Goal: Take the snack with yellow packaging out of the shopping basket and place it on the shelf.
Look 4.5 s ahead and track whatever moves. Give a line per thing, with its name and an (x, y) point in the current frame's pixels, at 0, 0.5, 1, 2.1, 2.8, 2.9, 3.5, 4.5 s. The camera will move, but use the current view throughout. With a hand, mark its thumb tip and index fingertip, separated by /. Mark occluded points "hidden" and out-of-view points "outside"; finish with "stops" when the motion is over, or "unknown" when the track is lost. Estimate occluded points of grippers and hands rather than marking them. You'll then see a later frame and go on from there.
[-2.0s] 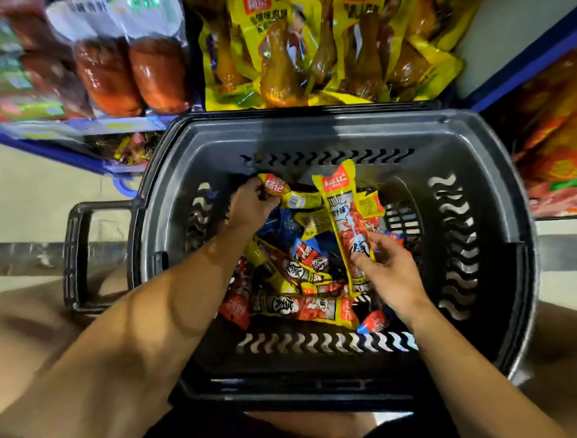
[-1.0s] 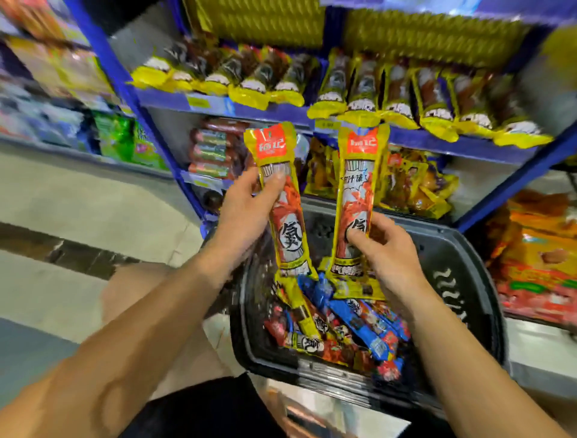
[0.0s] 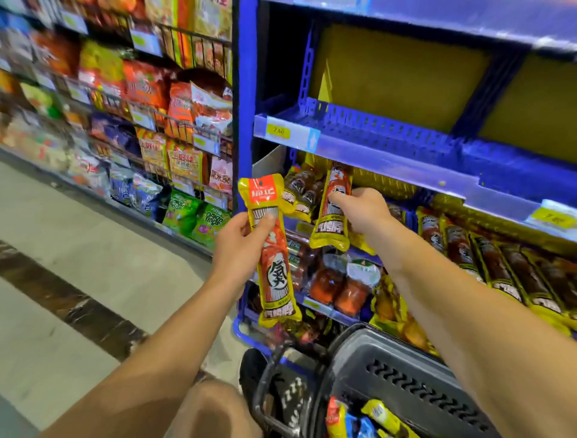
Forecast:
yellow snack stick packet: (334, 204) (322, 199) stops
yellow snack stick packet: (273, 253) (261, 245) (267, 250) (365, 224) (355, 209) stops
left hand: (271, 212)/(272, 222) (257, 212)/(261, 219) (268, 216)/(270, 224) (336, 232)/(324, 194) (324, 224)/(313, 196) (324, 226)/(313, 198) (342, 263)/(331, 231) outside/(349, 423)
right hand: (328, 192)/(335, 204) (329, 180)/(344, 179) (313, 216)/(321, 194) (363, 237)/(379, 235) (350, 229)/(358, 208) (343, 232)/(347, 207) (357, 280)/(367, 247) outside

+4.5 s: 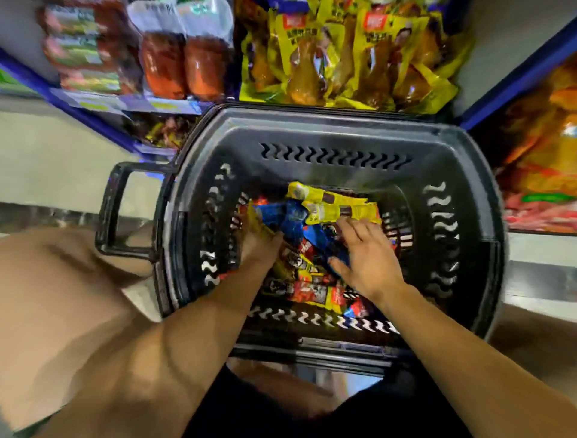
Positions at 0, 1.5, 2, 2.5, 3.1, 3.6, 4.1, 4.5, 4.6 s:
yellow snack stick packet: (266, 239) (262, 215) (261, 234) (222, 255) (111, 289) outside outside outside outside
yellow snack stick packet: (341, 212) (322, 210) (353, 214) (316, 265) (282, 218) outside outside outside outside
left hand: (280, 232)/(256, 214) (260, 199)/(272, 199) (266, 218)/(275, 214) (234, 222)/(246, 217) (139, 219)/(168, 209) outside outside outside outside
right hand: (330, 259)/(342, 221) (324, 224)/(330, 206) (346, 209)/(351, 206) (324, 245)/(303, 260) (268, 302)/(278, 195) (14, 38)/outside outside outside outside

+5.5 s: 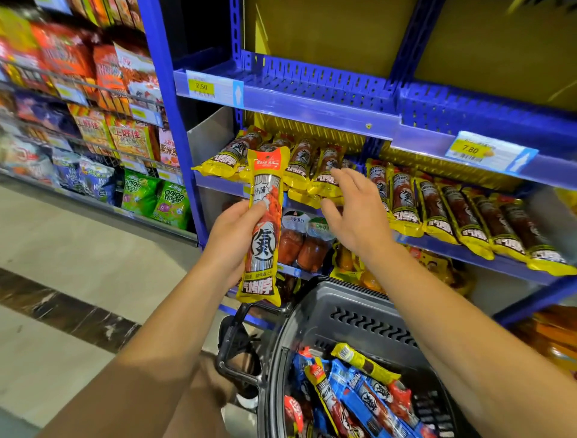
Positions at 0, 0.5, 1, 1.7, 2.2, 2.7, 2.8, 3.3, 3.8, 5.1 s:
yellow snack stick packet: (263, 226) (361, 234) (412, 219) (404, 198) (395, 187) stops
yellow snack stick packet: outside outside outside outside outside outside outside outside outside (374, 399)
left hand: (266, 204)/(276, 209) (370, 220)/(377, 223) (373, 223)/(363, 186) (366, 218)/(362, 182) (355, 215)/(351, 180) (376, 259)/(366, 223) (385, 292)/(375, 253) (373, 415)/(359, 380) (360, 424)/(350, 388) (345, 362)/(335, 348)
right hand: (325, 198)/(333, 170) (355, 291)/(372, 260) (415, 243)/(420, 237) (409, 218)/(421, 193) (390, 219)/(396, 186) (395, 263)/(407, 220) (402, 304)/(410, 258) outside/(407, 405) outside outside/(415, 407)

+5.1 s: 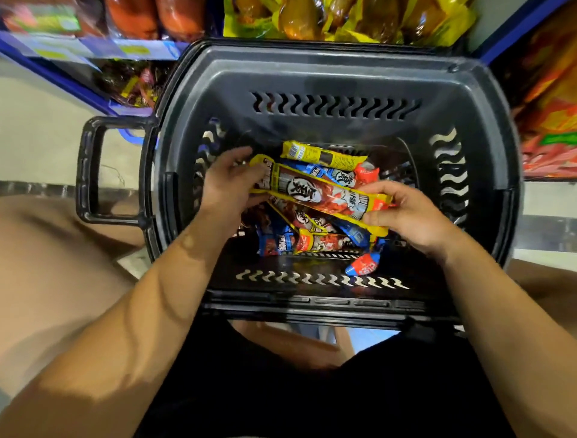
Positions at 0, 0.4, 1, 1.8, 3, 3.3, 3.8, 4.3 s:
yellow snack stick packet: (320, 193) (314, 200) (278, 191) (283, 175) outside outside outside outside
yellow snack stick packet: (329, 242) (329, 242) (318, 239) (346, 196) hidden hidden hidden hidden
left hand: (264, 165)/(253, 151) (296, 228)/(304, 217) (275, 208)/(275, 206) (282, 215)/(283, 209) (75, 112)/(24, 23) outside outside outside
right hand: (362, 223)/(358, 193) (346, 173)/(352, 152) (320, 248)/(319, 230) (341, 176)/(339, 179) unknown

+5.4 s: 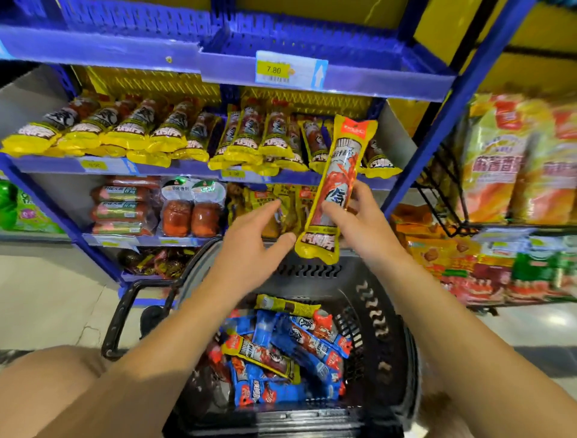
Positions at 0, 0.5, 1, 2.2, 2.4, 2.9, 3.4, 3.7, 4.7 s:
yellow snack stick packet: (336, 188) (318, 145) (311, 145) (306, 136) (306, 134) (306, 134) (306, 134) (306, 134) hidden
left hand: (295, 232)/(279, 197) (284, 195)/(269, 154) (282, 199)/(268, 160) (292, 149)/(288, 124) (285, 142)/(284, 125) (284, 159)/(289, 137) (295, 169)/(289, 137) (287, 270)/(278, 235) (250, 355)/(249, 340)
right hand: (320, 201)/(335, 179) (313, 129)/(331, 131) (307, 158)/(312, 135) (309, 160)/(308, 132) (309, 156)/(310, 131) (306, 158)/(309, 134) (300, 183)/(309, 149) (300, 278)/(305, 239) (302, 352)/(307, 319)

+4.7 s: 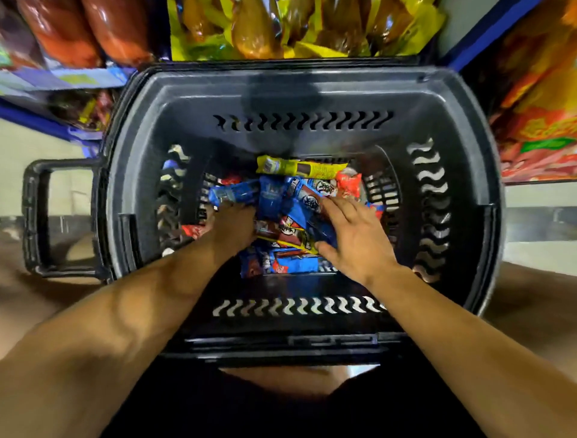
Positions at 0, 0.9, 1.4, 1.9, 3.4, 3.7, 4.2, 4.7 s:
yellow snack stick packet: (275, 231) (284, 236) (256, 189) (220, 207) (249, 251) (128, 253) (172, 274) (192, 304)
yellow snack stick packet: (302, 168) (302, 168) (302, 168) (297, 167) (314, 209) (334, 243) (317, 321) (359, 198)
left hand: (252, 234)/(250, 214) (242, 234)/(244, 199) (274, 212)/(275, 203) (235, 225)/(238, 216) (268, 286)/(268, 252) (194, 257)/(192, 233) (210, 299)/(217, 254) (248, 310)/(259, 282)
right hand: (315, 242)/(326, 197) (324, 245)/(315, 237) (288, 240)/(287, 237) (292, 190)/(295, 157) (295, 242)/(298, 203) (320, 280)/(318, 245) (332, 355)/(300, 304) (277, 267)/(271, 246)

